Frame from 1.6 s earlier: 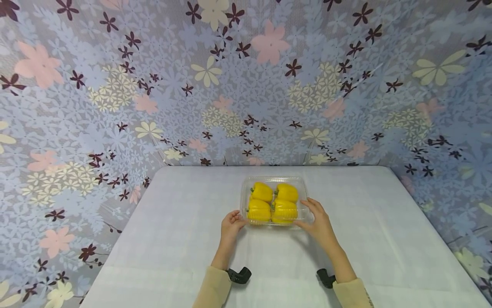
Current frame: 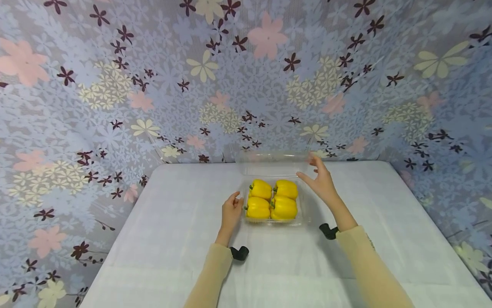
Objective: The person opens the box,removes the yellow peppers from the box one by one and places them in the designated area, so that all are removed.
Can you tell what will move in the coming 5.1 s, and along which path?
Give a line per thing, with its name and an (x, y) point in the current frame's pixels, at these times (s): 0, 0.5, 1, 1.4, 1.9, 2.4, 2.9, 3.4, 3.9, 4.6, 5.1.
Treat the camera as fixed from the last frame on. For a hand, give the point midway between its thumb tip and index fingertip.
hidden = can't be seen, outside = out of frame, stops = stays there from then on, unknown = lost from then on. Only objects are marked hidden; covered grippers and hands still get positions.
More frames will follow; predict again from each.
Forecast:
clear plastic box lid: (274, 164) (271, 153) (271, 161) stops
yellow bell pepper: (286, 189) (286, 189) (286, 189) (286, 189) (284, 192) (285, 193) (284, 192) (288, 188) (319, 182) (321, 201) (320, 202)
right hand: (309, 163) (304, 155) (299, 170) (295, 176) (292, 192) (290, 193) (291, 192) (296, 187) (327, 181) (328, 198) (327, 200)

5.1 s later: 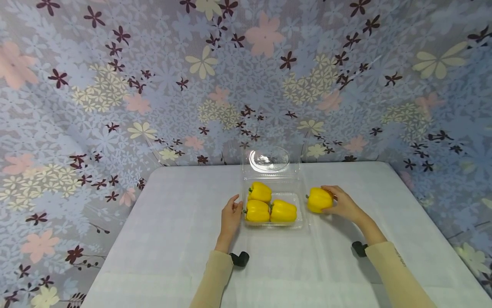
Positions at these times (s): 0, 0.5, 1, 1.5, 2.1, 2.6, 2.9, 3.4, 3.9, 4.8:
yellow bell pepper: (284, 211) (284, 211) (282, 211) (282, 211) (285, 206) (325, 190) (352, 193) (354, 205) stops
right hand: (326, 197) (318, 193) (282, 208) (282, 207) (287, 200) (327, 184) (354, 184) (355, 196) (352, 198) (288, 196)

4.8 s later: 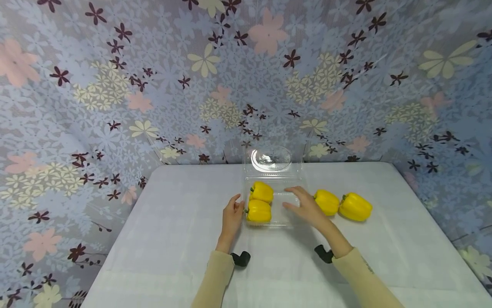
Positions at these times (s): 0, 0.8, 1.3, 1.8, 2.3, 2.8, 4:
yellow bell pepper: (259, 211) (258, 211) (258, 210) (261, 208) (293, 203) (337, 217) (334, 232)
right hand: (290, 196) (259, 208) (259, 207) (265, 202) (296, 196) (339, 210) (336, 223)

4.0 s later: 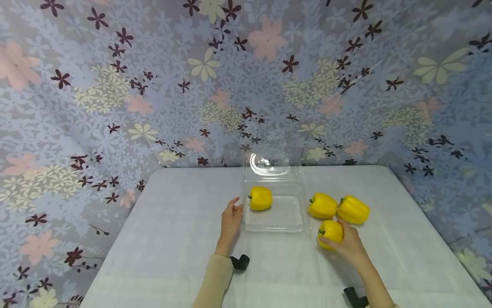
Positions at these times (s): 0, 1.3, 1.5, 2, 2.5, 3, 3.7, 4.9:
yellow bell pepper: (261, 198) (260, 198) (260, 198) (260, 198) (266, 198) (303, 192) (370, 216) (366, 239)
right hand: (334, 226) (262, 198) (262, 197) (262, 197) (268, 197) (305, 190) (372, 211) (367, 237)

